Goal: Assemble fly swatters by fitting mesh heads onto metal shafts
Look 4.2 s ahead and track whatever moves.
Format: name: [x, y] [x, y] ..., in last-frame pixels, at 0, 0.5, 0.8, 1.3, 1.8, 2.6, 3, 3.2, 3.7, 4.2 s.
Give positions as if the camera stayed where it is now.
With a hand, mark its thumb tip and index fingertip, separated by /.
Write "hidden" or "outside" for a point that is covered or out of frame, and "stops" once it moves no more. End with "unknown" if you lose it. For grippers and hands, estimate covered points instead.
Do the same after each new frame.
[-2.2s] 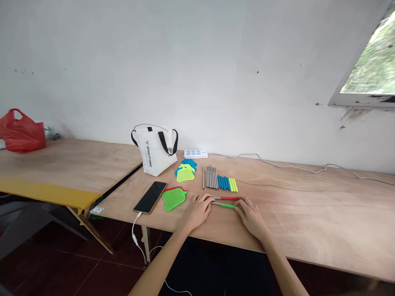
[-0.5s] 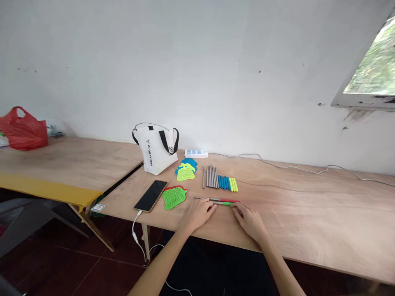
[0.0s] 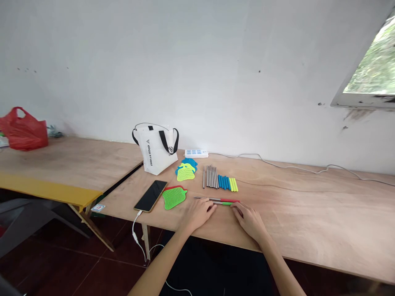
green mesh swatter head: [174, 197] [174, 197] [174, 197] [176, 195] [178, 195] [187, 198] [191, 196] [190, 194] [188, 181] [192, 184]
red mesh swatter head: [175, 187] [175, 187] [175, 187] [175, 187] [179, 188] [188, 189] [195, 195] [198, 198] [190, 196] [190, 196]
metal shaft with green handle: [220, 203] [220, 203] [220, 205] [219, 208] [226, 203] [227, 200] [230, 202] [230, 204] [235, 200] [233, 199]
metal shaft with red handle: [219, 200] [219, 200] [220, 200] [219, 201] [219, 201] [221, 202] [224, 204] [225, 205] [228, 206] [228, 206]
left hand: [216, 206]/[213, 212] [216, 205]/[213, 212] [215, 205]/[212, 212] [178, 201]/[172, 185] [181, 202]/[172, 187] [191, 208]/[185, 191] [194, 206]/[193, 188] [190, 198]/[192, 181] [192, 181]/[189, 176] [193, 179]/[195, 179]
right hand: [236, 208]/[230, 210] [236, 208]/[229, 203] [233, 209]/[229, 205] [231, 210]/[229, 208] [237, 206]/[232, 205] [238, 206]/[231, 200] [238, 206]/[236, 204] [238, 206]/[236, 203] [238, 203]/[237, 203] [238, 205]/[232, 201]

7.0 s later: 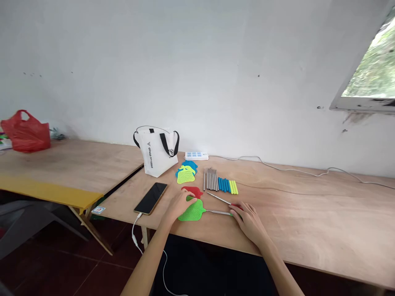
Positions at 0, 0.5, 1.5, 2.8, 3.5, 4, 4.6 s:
red mesh swatter head: [192, 192] [184, 190] [181, 195] [184, 186] [203, 195] [204, 197] [211, 200]
metal shaft with red handle: [229, 203] [230, 205] [233, 212] [240, 198] [241, 211] [241, 212] [247, 217]
left hand: [196, 198]/[195, 198] [186, 195]/[186, 195] [183, 201]/[178, 195] [187, 183]/[184, 184] [201, 185]/[202, 184] [204, 187]/[205, 187] [211, 193]/[212, 193]
right hand: [233, 211]/[228, 207] [235, 208]/[232, 206] [233, 209]/[236, 214] [243, 206]/[236, 195] [235, 211]/[228, 199] [234, 212]/[227, 202] [235, 214]/[229, 210]

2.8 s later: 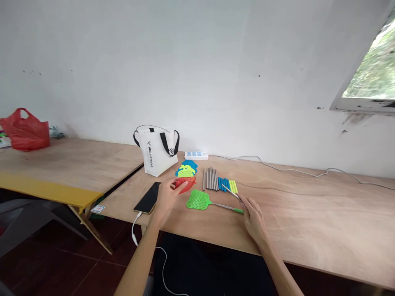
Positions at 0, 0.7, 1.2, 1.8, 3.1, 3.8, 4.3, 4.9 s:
red mesh swatter head: [184, 185] [203, 195] [204, 196] [211, 200] [198, 199] stops
metal shaft with green handle: [230, 208] [230, 208] [230, 208] hidden [228, 201] stops
metal shaft with red handle: [240, 198] [241, 210] [241, 212] [247, 217] [233, 206] [228, 204] stops
left hand: [187, 182]/[184, 184] [201, 184]/[202, 183] [204, 187]/[205, 187] [211, 193]/[212, 192] [198, 195]/[196, 187] [193, 196]/[198, 190] stops
right hand: [243, 205]/[236, 194] [235, 211]/[228, 199] [234, 212]/[227, 201] [235, 213]/[229, 209] [238, 210]/[231, 204] [243, 209]/[239, 199] stops

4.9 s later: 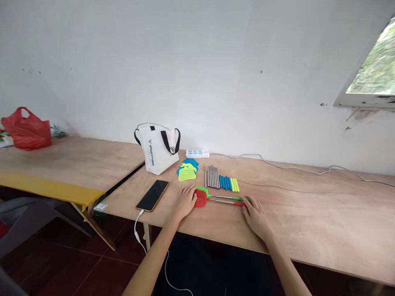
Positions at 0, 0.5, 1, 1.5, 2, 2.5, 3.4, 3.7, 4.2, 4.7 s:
left hand: [195, 194]/[198, 189] [195, 194]/[198, 189] [187, 190]/[192, 187] [191, 191]/[193, 187] [193, 191]/[195, 187] stops
right hand: [245, 207]/[240, 197] [245, 207]/[239, 197] [245, 207]/[249, 197] [245, 207]/[248, 198] [244, 207]/[250, 197] [244, 207]/[243, 198] [244, 206]/[243, 199] [244, 207]/[243, 198] [244, 206]/[245, 201] [244, 205]/[245, 208]

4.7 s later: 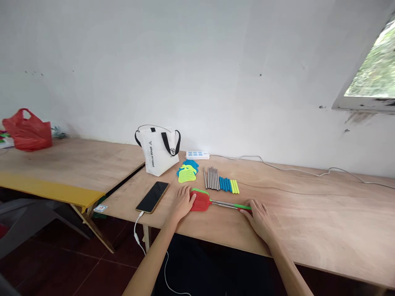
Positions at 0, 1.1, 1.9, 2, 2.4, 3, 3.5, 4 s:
green mesh swatter head: [200, 192] [205, 200] [252, 191] [257, 190] [279, 186] [282, 187] stops
red mesh swatter head: [199, 201] [201, 210] [266, 197] [274, 190] [271, 188] [273, 185] stops
metal shaft with green handle: [233, 205] [236, 212] [307, 221] [303, 214] [299, 212] [299, 209] [302, 213] [302, 213]
metal shaft with red handle: [233, 207] [236, 214] [305, 223] [302, 216] [297, 214] [298, 212] [299, 215] [299, 215]
left hand: [194, 194]/[193, 189] [199, 196]/[194, 197] [197, 197]/[195, 198] [197, 197]/[195, 198] [198, 197]/[194, 198] [197, 197]/[194, 198] [197, 198]/[194, 198] [191, 187]/[191, 184]
right hand: [244, 207]/[245, 210] [239, 213]/[235, 213] [306, 220]/[305, 222] [304, 216]/[305, 219] [301, 218]/[298, 213] [300, 216]/[298, 208] [246, 212]/[244, 202] [237, 199]/[238, 193]

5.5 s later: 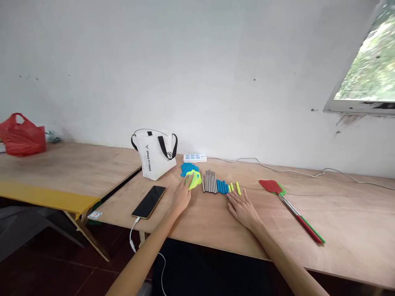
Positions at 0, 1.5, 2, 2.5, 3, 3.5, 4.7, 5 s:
yellow mesh swatter head: [193, 181] [205, 212] [197, 207] [188, 199] [175, 201] [174, 202] [168, 203] [168, 203]
blue mesh swatter head: [191, 178] [210, 209] [203, 202] [191, 196] [184, 199] [186, 203] [180, 198] [180, 198]
blue and yellow handle grips: [228, 189] [232, 209] [237, 206] [241, 207] stops
left hand: [188, 188]/[194, 174] [209, 210]/[209, 205] [199, 203]/[201, 199] [197, 201]/[195, 195] [184, 207]/[190, 197] [185, 210]/[196, 201] [209, 196]/[210, 189] [211, 198]/[208, 190]
right hand: [230, 204]/[225, 195] [241, 216]/[231, 208] [246, 213]/[238, 206] [250, 212]/[242, 206] stops

